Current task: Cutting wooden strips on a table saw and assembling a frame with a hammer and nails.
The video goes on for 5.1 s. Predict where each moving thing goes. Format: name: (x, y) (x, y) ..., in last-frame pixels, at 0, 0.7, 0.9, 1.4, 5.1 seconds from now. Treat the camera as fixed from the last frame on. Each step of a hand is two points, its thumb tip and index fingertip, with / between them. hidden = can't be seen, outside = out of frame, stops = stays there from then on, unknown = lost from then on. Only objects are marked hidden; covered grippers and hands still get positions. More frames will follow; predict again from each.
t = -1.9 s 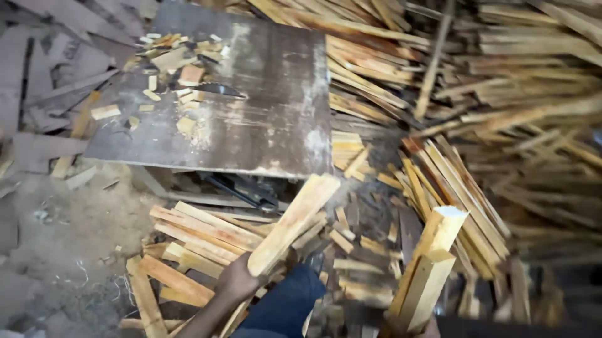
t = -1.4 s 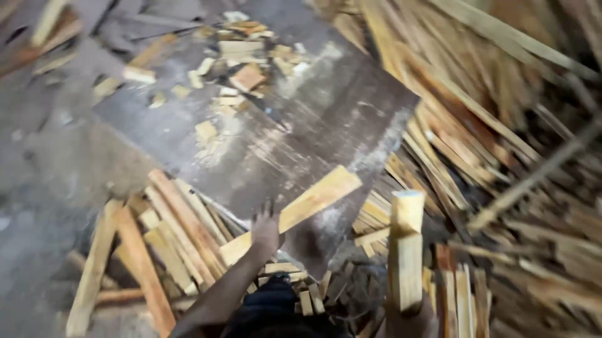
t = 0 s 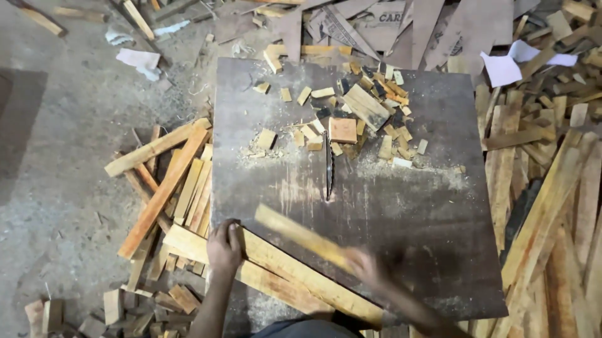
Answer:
wooden strip with brownish stain: (315, 244) (243, 134) (273, 97) (218, 126) (436, 137)
pale wooden strip: (246, 272) (239, 263) (238, 259) (236, 260) hidden
pile of small wood offcuts: (343, 117) (343, 117) (351, 108) (355, 98) hidden
right hand: (345, 261)/(344, 250) (266, 152)/(268, 137) (278, 126)/(287, 119) (259, 146)/(262, 132) (476, 153)/(481, 154)

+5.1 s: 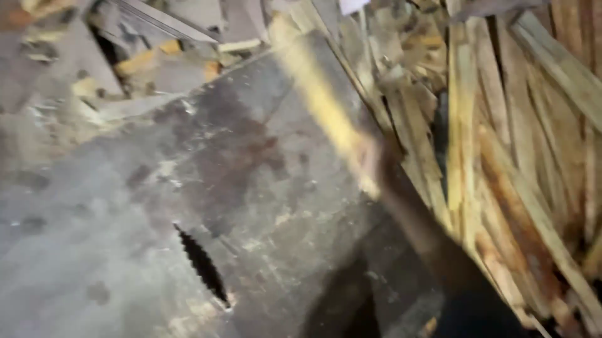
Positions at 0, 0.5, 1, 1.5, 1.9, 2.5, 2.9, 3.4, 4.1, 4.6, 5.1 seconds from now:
wooden strip with brownish stain: (325, 108) (440, 138) (399, 197) stops
yellow wooden strip: outside outside outside outside (376, 310) (405, 260) (412, 239) stops
pale wooden strip: hidden hidden outside outside (302, 323) (340, 266) (350, 238) outside outside outside outside
pale wooden strip: hidden hidden hidden outside (304, 304) (339, 246) (358, 219) (359, 224) stops
right hand: (367, 125)/(373, 122) (435, 180)/(444, 174) outside outside (370, 332)/(375, 303) (404, 271)/(406, 250) (394, 280)/(397, 259) (400, 306)/(389, 298) outside outside outside

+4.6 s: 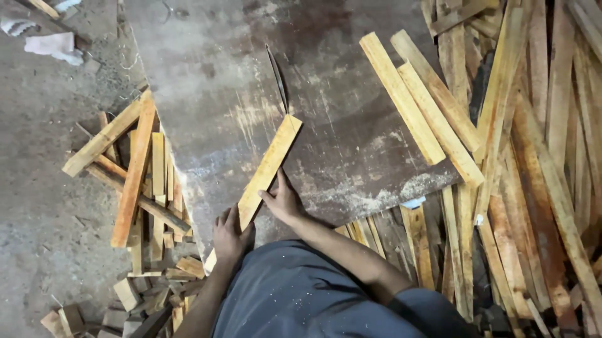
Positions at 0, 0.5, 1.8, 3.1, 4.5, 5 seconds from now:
pale wooden strip: (254, 192) (255, 187) (245, 178) (248, 170) (346, 160) (347, 156)
left hand: (251, 224)/(234, 204) (250, 221)/(234, 201) (238, 208)/(224, 187) (243, 198)/(228, 180) (218, 207)/(185, 206) (217, 208)/(185, 207)
right hand: (260, 193)/(282, 164) (261, 190)/(282, 162) (251, 178)/(276, 148) (254, 169)/(275, 140) (336, 168)/(336, 147) (337, 164)/(337, 142)

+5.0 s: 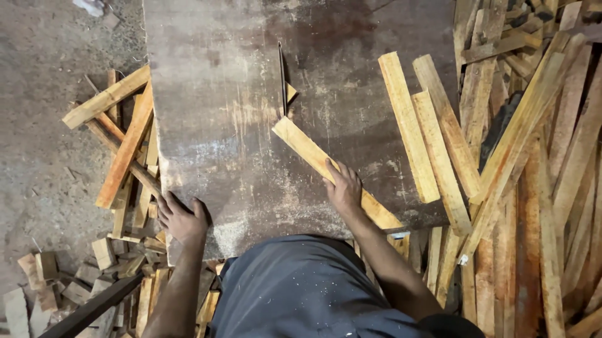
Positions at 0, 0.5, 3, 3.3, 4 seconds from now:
pale wooden strip: (409, 127) (409, 127) (408, 127) (399, 156) (359, 170)
left hand: (194, 199)/(162, 192) (194, 200)/(162, 193) (90, 175)/(62, 168) (179, 215)/(152, 213) (191, 211)/(161, 205)
right hand: (324, 181)/(328, 159) (324, 177)/(328, 155) (411, 174)/(434, 160) (401, 186)/(389, 183) (350, 184)/(365, 164)

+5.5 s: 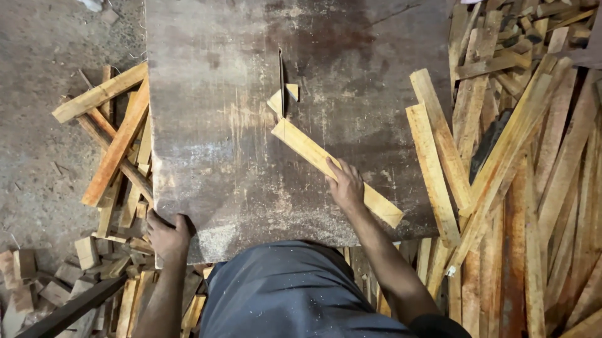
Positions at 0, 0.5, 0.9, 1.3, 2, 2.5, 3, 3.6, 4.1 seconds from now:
pale wooden strip: (338, 173) (335, 166) (335, 170) (336, 159) (328, 212) (242, 202) (236, 193) (236, 189) (237, 182)
left hand: (179, 215)/(146, 210) (180, 216)/(146, 212) (179, 215)/(147, 211) (177, 214)/(146, 210) (258, 221)/(256, 195) (228, 233)/(221, 209) (226, 225)/(214, 202) (226, 222)/(214, 198) (228, 214)/(215, 191)
right hand: (327, 180)/(329, 159) (326, 171)/(328, 151) (325, 176)/(326, 155) (325, 164)/(327, 143) (316, 221)/(307, 207) (250, 213)/(267, 191) (245, 205)/(269, 171) (242, 202)/(268, 166) (241, 194)/(267, 157)

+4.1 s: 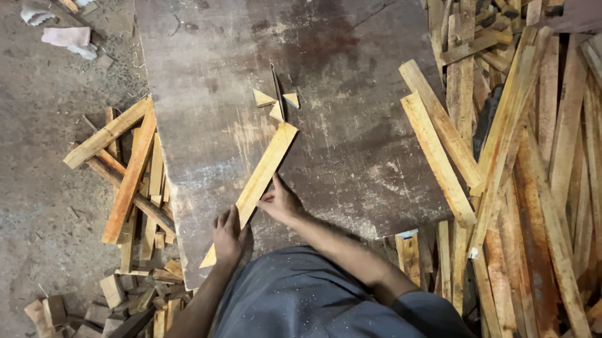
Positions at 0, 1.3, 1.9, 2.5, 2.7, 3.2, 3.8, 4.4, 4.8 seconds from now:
yellow wooden strip: (438, 159) (438, 159) (438, 159) (431, 153) (415, 177) (418, 165) (356, 182) (338, 183) (336, 180)
pale wooden strip: (251, 193) (254, 185) (242, 185) hidden hidden hidden hidden hidden hidden
right hand: (257, 204)/(276, 165) (251, 213)/(275, 169) (254, 206)/(267, 168) (426, 172)/(444, 157) (425, 174)/(423, 173) (411, 172)/(430, 158) (354, 197)/(361, 177) (329, 189)/(330, 168) (327, 186)/(328, 165)

